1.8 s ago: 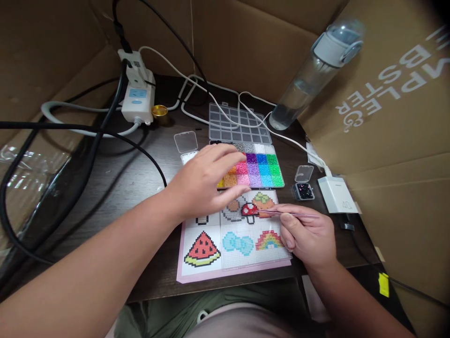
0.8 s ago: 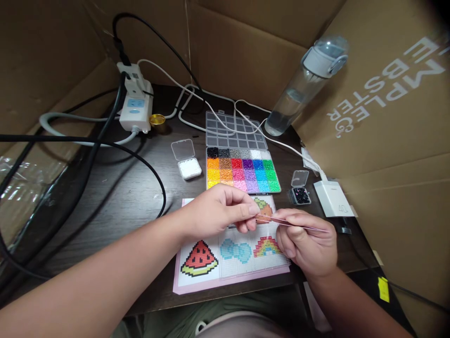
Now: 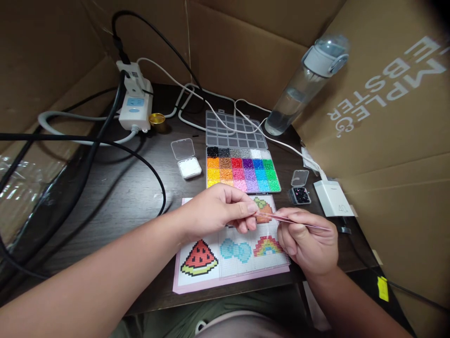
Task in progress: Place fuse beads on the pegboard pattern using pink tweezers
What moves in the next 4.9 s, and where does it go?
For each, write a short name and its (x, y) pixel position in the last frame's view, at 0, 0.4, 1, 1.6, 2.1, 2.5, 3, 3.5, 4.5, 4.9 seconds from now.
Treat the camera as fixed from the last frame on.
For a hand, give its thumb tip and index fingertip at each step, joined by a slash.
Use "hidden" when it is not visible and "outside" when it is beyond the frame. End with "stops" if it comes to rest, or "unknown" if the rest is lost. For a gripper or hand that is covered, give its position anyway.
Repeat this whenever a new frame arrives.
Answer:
pink tweezers: (295, 223) (295, 223) (296, 223) (283, 221) stops
left hand: (265, 210)/(259, 226) (264, 209)/(260, 226) (265, 211)/(262, 225) (246, 183)/(244, 195) stops
right hand: (292, 225)/(293, 220) (292, 223)/(292, 220) (292, 223)/(290, 221) (275, 221)/(269, 219) (275, 222)/(270, 221) (273, 221)/(268, 219) stops

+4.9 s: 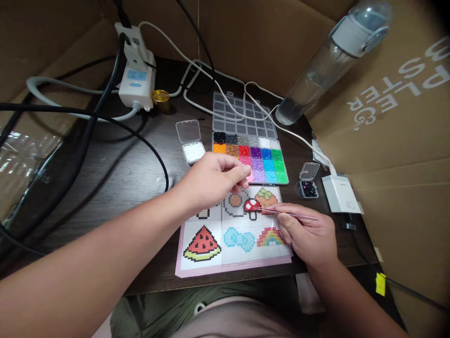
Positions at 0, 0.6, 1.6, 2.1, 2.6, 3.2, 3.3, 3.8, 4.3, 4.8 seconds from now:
pink tweezers: (288, 214) (288, 216) (287, 215) (294, 211) (292, 210) (291, 210) (292, 209) (310, 222) (316, 213) (301, 214)
left hand: (254, 169)/(251, 184) (254, 170)/(251, 184) (253, 170)/(251, 186) (254, 170)/(251, 185) (254, 170)/(251, 185) (254, 170)/(250, 185) (257, 171)/(251, 188) (276, 201)/(275, 216) (265, 195)/(258, 210) (257, 178)/(251, 195)
right hand: (279, 212)/(271, 209) (279, 214)/(273, 212) (277, 215)/(271, 213) (281, 209)/(276, 206) (281, 209)/(274, 207) (282, 208)/(275, 206) (283, 208)/(277, 205) (300, 223)/(300, 218) (314, 213)/(310, 203) (285, 214)/(284, 206)

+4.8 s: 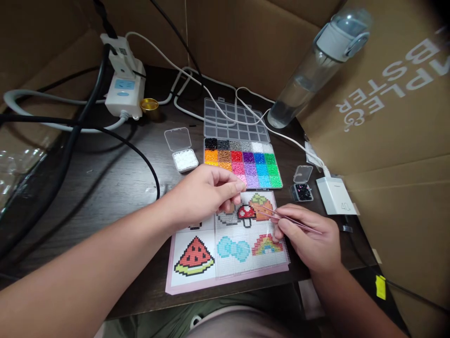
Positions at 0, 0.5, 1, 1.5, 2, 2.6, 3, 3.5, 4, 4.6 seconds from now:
pink tweezers: (295, 222) (293, 224) (287, 224) (284, 223) (284, 223) (285, 223) (285, 222) (285, 221) (297, 220) (291, 220)
left hand: (249, 186)/(243, 204) (245, 182)/(239, 200) (245, 182)/(241, 199) (245, 182)/(241, 199) (245, 182)/(241, 200) (246, 182)/(241, 200) (246, 183)/(241, 200) (246, 184)/(242, 202) (262, 204)/(261, 221) (262, 205)/(260, 225)
right hand: (280, 221)/(278, 213) (275, 228)/(276, 218) (273, 223)/(268, 219) (272, 221)/(266, 219) (273, 220)/(266, 222) (271, 220)/(264, 219) (272, 220)/(264, 219) (273, 220)/(267, 218) (284, 222)/(286, 217) (280, 224)/(282, 218)

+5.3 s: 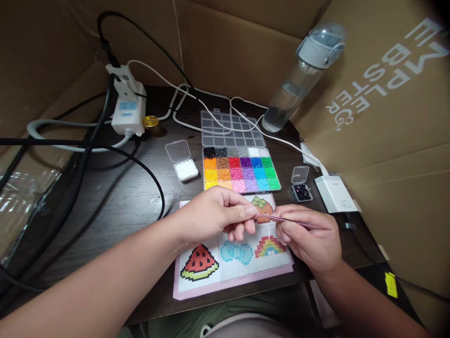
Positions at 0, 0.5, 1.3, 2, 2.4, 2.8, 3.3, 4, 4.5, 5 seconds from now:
pink tweezers: (290, 221) (289, 222) (290, 222) (285, 222) (284, 222) (285, 221) (285, 221) (288, 220) (298, 216) (297, 214)
left hand: (259, 212)/(260, 226) (261, 212)/(257, 229) (261, 210)/(258, 228) (244, 186)/(238, 201) (244, 186)/(238, 201) (243, 187)/(238, 202) (250, 197)/(235, 219) (258, 201)/(252, 223) (230, 174)/(219, 193) (232, 195)/(220, 153)
right hand: (282, 223)/(282, 219) (281, 225)/(281, 218) (283, 225)/(277, 221) (273, 222)/(268, 222) (272, 222)/(266, 221) (272, 222)/(266, 221) (272, 222)/(265, 219) (275, 222)/(268, 217) (290, 214)/(286, 209) (288, 213)/(285, 203)

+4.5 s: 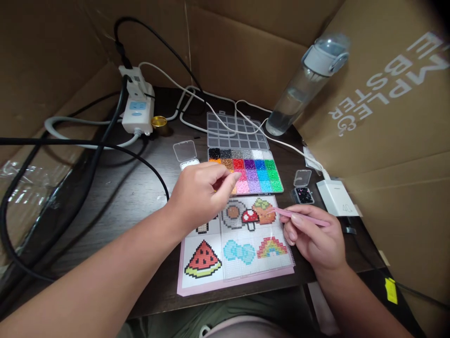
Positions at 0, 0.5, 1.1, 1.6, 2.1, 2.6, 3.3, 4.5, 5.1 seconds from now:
pink tweezers: (301, 217) (300, 215) (298, 214) (275, 197) (256, 197) (256, 197) (256, 197) (258, 194) (260, 190)
left hand: (236, 174)/(224, 192) (236, 195)/(225, 154) (226, 201)/(223, 156) (225, 202)/(222, 157) (225, 202)/(223, 158) (226, 202)/(223, 158) stops
right hand: (293, 215)/(289, 209) (291, 214)/(288, 204) (289, 213)/(285, 203) (266, 200)/(257, 195) (247, 200)/(240, 198) (246, 201)/(239, 197) (245, 201)/(240, 198) (249, 198)/(243, 196) (249, 193)/(244, 189)

